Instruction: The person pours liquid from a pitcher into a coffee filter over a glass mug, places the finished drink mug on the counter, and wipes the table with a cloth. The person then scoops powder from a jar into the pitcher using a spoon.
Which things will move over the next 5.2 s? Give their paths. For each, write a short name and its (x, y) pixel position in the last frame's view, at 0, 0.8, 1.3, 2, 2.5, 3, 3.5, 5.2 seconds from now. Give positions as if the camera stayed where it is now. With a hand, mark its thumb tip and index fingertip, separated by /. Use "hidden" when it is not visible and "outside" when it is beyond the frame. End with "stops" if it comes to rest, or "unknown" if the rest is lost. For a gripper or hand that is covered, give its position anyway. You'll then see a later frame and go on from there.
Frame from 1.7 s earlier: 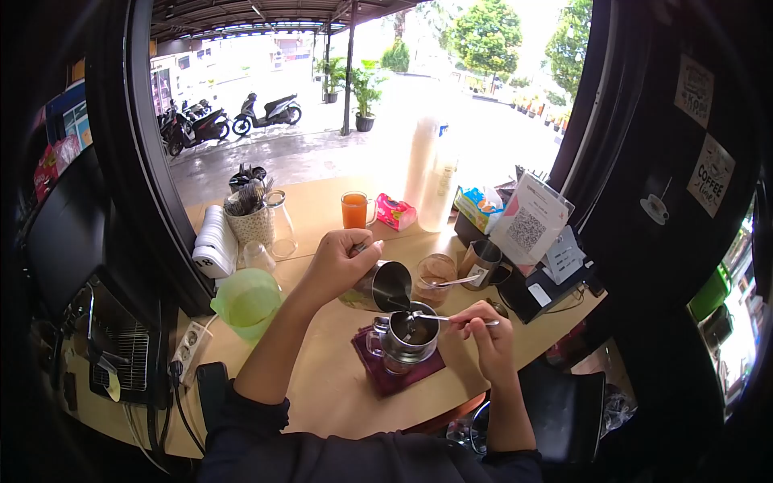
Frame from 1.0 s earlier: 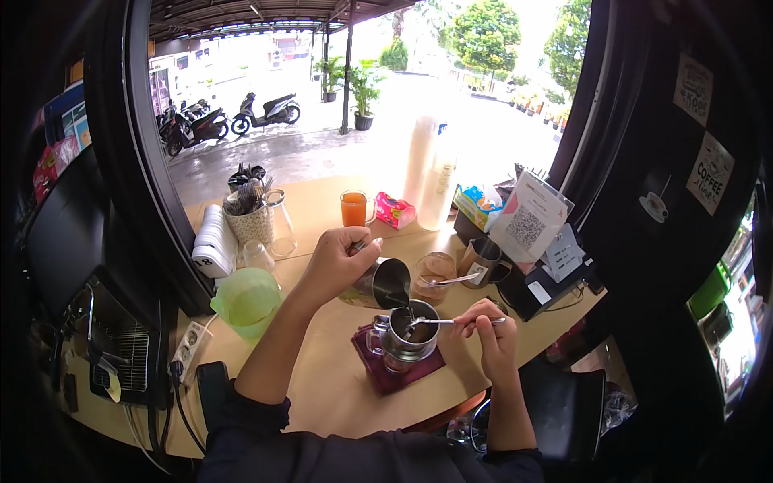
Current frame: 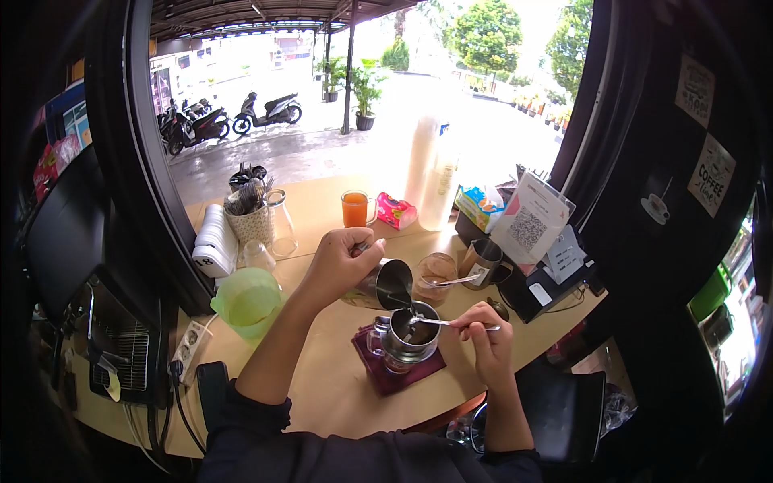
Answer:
left hand: (382, 244)/(357, 262) (381, 244)/(353, 262) (387, 246)/(374, 265) (381, 244)/(355, 263) (382, 246)/(355, 264) (382, 246)/(352, 263) (383, 247)/(372, 263) (381, 247)/(372, 261)
right hand: (468, 322)/(454, 325) (468, 318)/(453, 323) (474, 316)/(459, 320) (478, 317)/(458, 324) (473, 317)/(455, 323) (475, 315)/(456, 321) (483, 312)/(461, 319) (480, 307)/(460, 317)

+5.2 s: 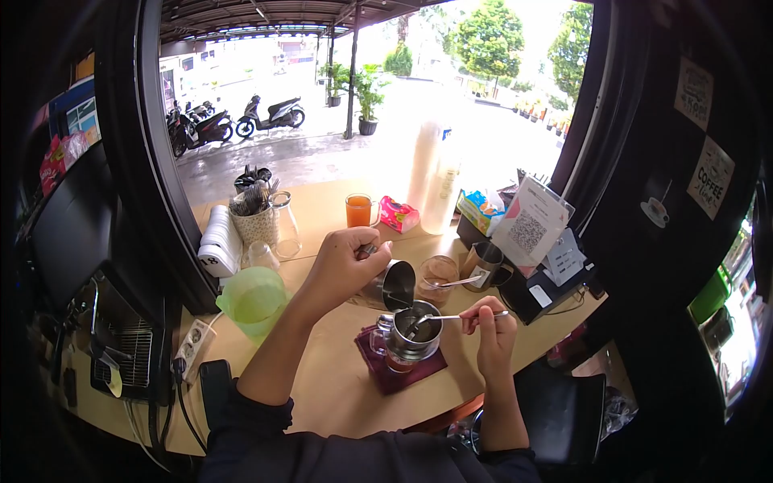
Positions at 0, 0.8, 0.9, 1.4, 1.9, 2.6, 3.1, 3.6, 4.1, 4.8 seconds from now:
small steel pouring pitcher: (389, 285) (391, 285) (390, 285) (391, 287) (386, 286) (388, 284) (392, 286) (386, 279) (374, 286) (362, 292)
steel stirring spoon: (454, 316) (451, 318) (450, 316) (453, 318) (448, 316) (445, 317) (451, 316) (449, 315) (466, 312) (455, 343)
left hand: (386, 247)/(377, 261) (388, 247)/(372, 263) (388, 248)/(364, 264) (389, 249)/(374, 265) (384, 249)/(366, 265) (385, 248)/(360, 264) (395, 252)/(378, 269) (380, 244)/(366, 264) (354, 256)/(347, 272) (338, 274)/(335, 284)
right hand: (482, 306)/(462, 316) (476, 308)/(458, 318) (480, 306)/(460, 317) (478, 308)/(459, 318) (475, 310)/(459, 318) (473, 310)/(459, 319) (479, 309)/(460, 318) (480, 309)/(460, 316) (493, 307)/(471, 314) (466, 337)/(459, 341)

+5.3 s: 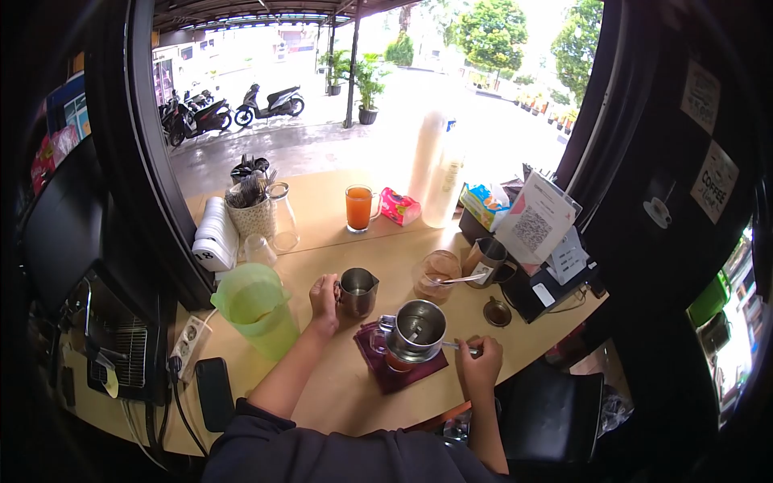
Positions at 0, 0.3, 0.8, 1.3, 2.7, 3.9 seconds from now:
long steel powder spoon: (459, 279) (459, 279) (454, 279) (456, 276) (459, 259) (451, 262)
left hand: (334, 274)/(331, 285) (329, 273)/(328, 276) (381, 322)/(395, 274) (405, 363)/(419, 306) unknown
right hand: (461, 344)/(473, 347) (471, 334)/(480, 335) (461, 273)/(464, 268) (461, 281)/(464, 281) (464, 256)/(464, 259) (454, 261)/(454, 260)

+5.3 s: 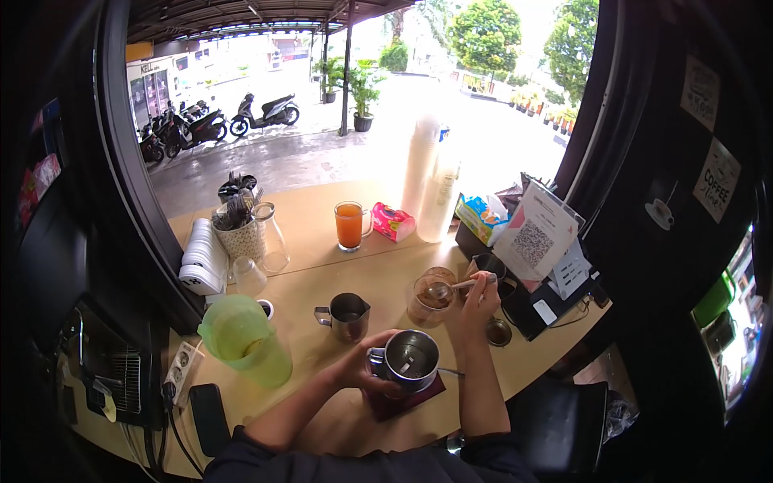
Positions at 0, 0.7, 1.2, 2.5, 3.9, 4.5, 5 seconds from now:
long steel powder spoon: (459, 286) (457, 293) (479, 290) (444, 361) (464, 289) (457, 295) (474, 293)
right hand: (481, 275)/(473, 280) (485, 274)/(474, 284) (525, 275)/(510, 283) (461, 380)/(462, 358) (491, 279)/(481, 285) (482, 279)/(474, 287) (508, 282)/(496, 288)

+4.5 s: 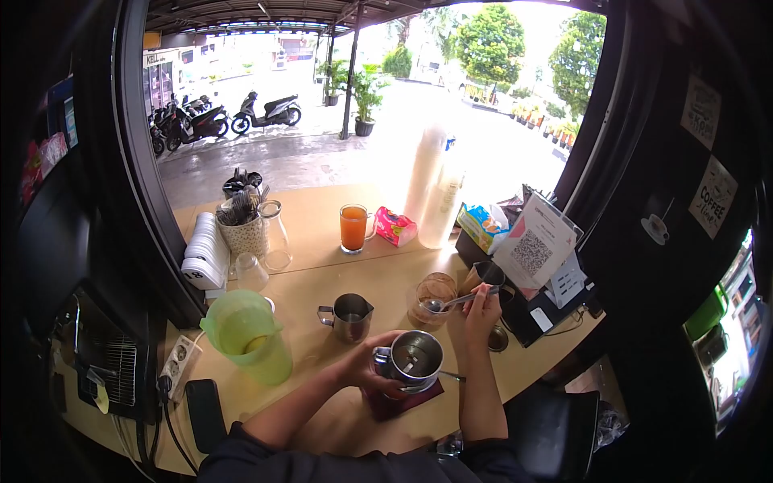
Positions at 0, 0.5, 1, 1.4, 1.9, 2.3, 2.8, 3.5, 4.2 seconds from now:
long steel powder spoon: (459, 299) (475, 298) (472, 339) (460, 362) (456, 353) (461, 353) (450, 373) (496, 332) (458, 307)
right hand: (484, 285)/(475, 293) (508, 288)/(496, 294) (521, 319)/(507, 324) (490, 348)/(480, 349) (488, 346)/(480, 343) (494, 350)/(486, 348) (444, 381)/(455, 377) (541, 335)/(531, 332) (479, 331)/(483, 328)

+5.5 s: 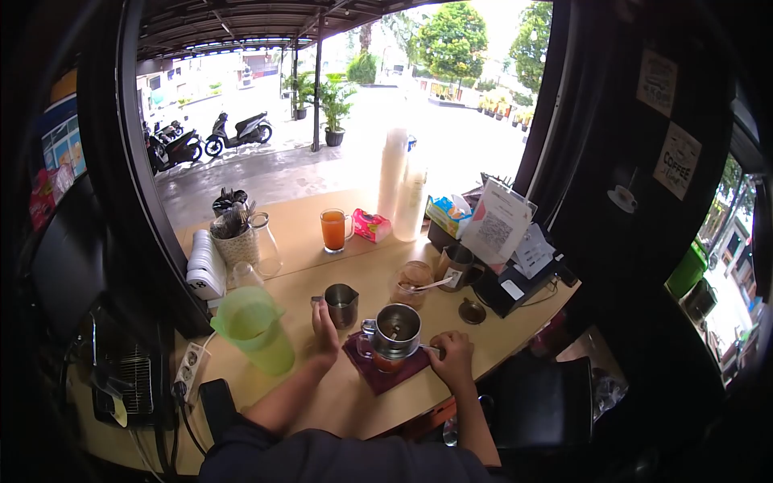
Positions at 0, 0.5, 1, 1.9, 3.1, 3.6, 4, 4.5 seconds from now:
small steel pouring pitcher: (341, 305) (340, 300) (340, 291) (368, 269) (388, 281) stops
steel stirring spoon: (429, 348) (432, 348) (472, 317) (458, 321) (427, 321) stops
left hand: (321, 301)/(328, 296) (316, 285)/(327, 283) (317, 268)/(330, 266) (348, 243)/(371, 233) (379, 257)/(394, 243) (380, 259)/(395, 244) unknown
right hand: (429, 350)/(436, 344) (429, 350)/(436, 346) (471, 340)/(473, 335) (496, 331)/(488, 333) (445, 333)/(443, 326) (442, 335)/(445, 328) unknown

